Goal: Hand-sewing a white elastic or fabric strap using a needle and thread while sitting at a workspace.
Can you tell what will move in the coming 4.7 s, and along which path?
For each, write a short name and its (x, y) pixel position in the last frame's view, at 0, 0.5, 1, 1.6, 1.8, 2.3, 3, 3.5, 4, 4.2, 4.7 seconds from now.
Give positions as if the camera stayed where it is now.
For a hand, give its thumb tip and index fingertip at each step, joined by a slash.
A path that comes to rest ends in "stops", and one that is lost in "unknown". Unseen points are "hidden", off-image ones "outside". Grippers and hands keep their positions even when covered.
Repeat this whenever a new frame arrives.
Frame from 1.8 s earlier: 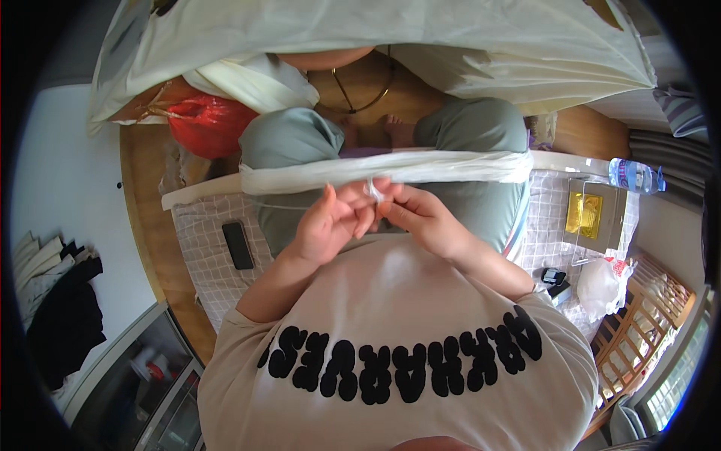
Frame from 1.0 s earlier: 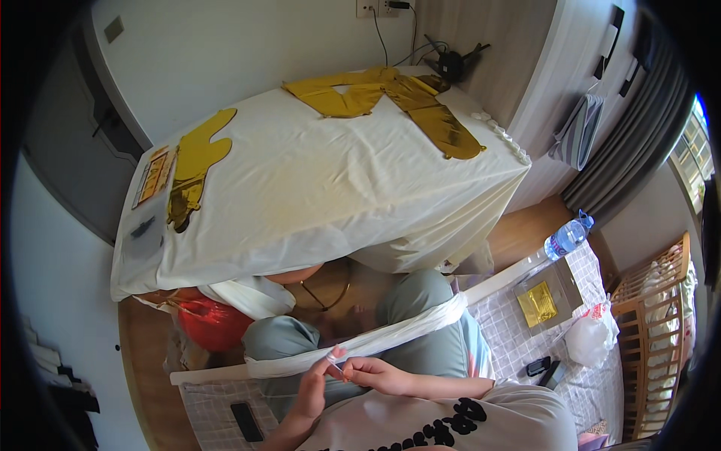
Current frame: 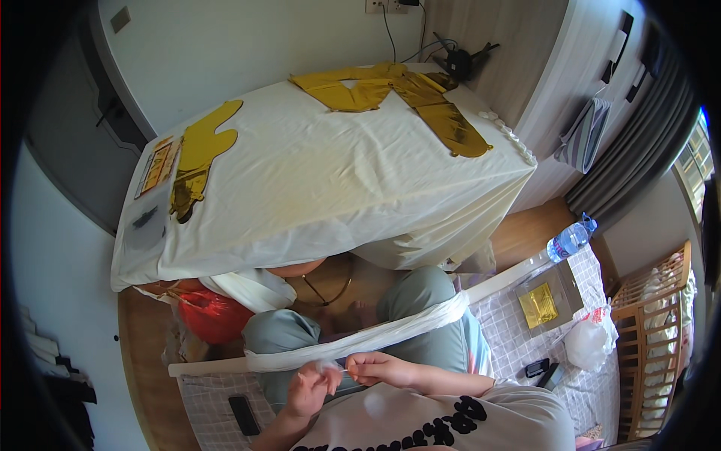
small coil of white string: (329, 366) (340, 385) (333, 359) (346, 389) (347, 380) (348, 357) hidden hidden (376, 384) (370, 379) (366, 369)
left hand: (309, 383)/(333, 376) (322, 385)/(338, 374) (320, 375)/(338, 372) (342, 389)/(343, 388) (347, 382)/(340, 377) (353, 371)/(354, 359) (369, 371)/(370, 366) (374, 387)/(376, 380) (376, 393)/(374, 389) (367, 383)/(356, 379) (361, 370)/(348, 364)
right hand: (352, 370)/(353, 378) (353, 369)/(352, 380) (351, 371)/(349, 386) (352, 378)/(351, 386) (351, 375)/(350, 381) (357, 363)/(355, 375) (370, 365)/(368, 358) (383, 378)/(380, 370) (388, 383)/(382, 377) (392, 387)/(388, 379) (377, 368)/(367, 358)

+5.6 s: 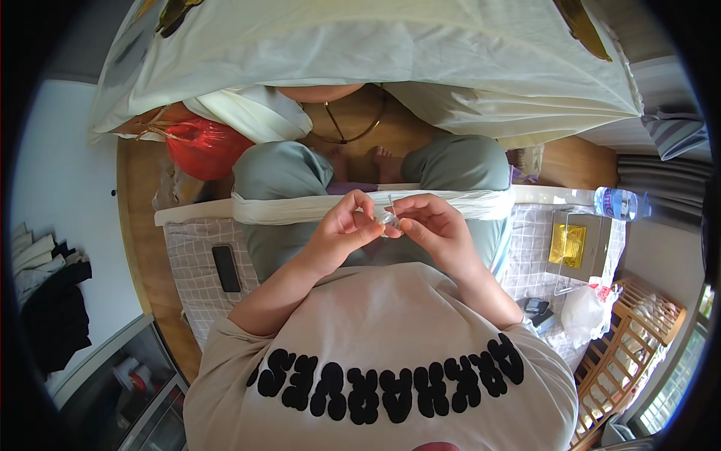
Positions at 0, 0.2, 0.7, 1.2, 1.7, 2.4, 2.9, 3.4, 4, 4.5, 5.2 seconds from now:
small coil of white string: (389, 219) (385, 220) (379, 228) (373, 220) (611, 70) (607, 38) hidden hidden hidden hidden hidden
left hand: (377, 226)/(367, 217) (378, 228)/(366, 219) (373, 229)/(363, 222) (367, 222)/(362, 211) (390, 241)/(396, 236) (390, 239)/(395, 234) (388, 243)/(397, 238) outside (229, 230)/(229, 211) (267, 225)/(264, 213) (276, 230)/(266, 221)
right hand: (406, 223)/(396, 206) (401, 228)/(396, 206) (393, 225)/(381, 219) (387, 216)/(378, 209) (618, 76)/(616, 70) (611, 40)/(612, 39) (617, 40)/(616, 38) (559, 146)/(555, 140) (446, 208)/(439, 198) (442, 303)/(444, 165) (451, 306)/(458, 88)

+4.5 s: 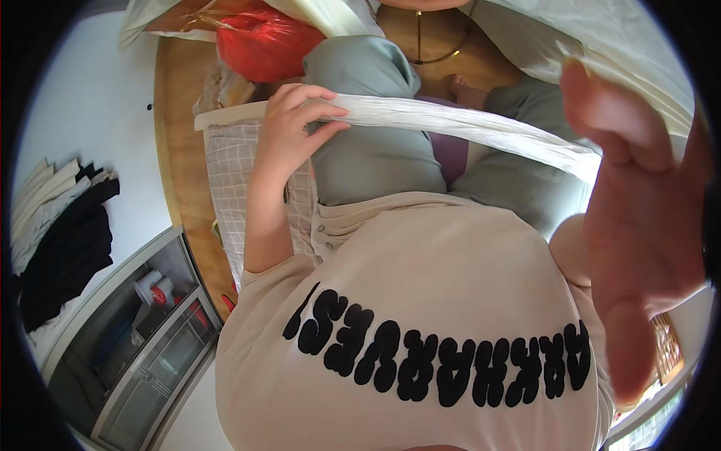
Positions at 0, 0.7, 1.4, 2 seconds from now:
left hand: (340, 125)/(341, 111) (351, 132)/(343, 120) (358, 132)/(346, 125) (336, 116)/(333, 105)

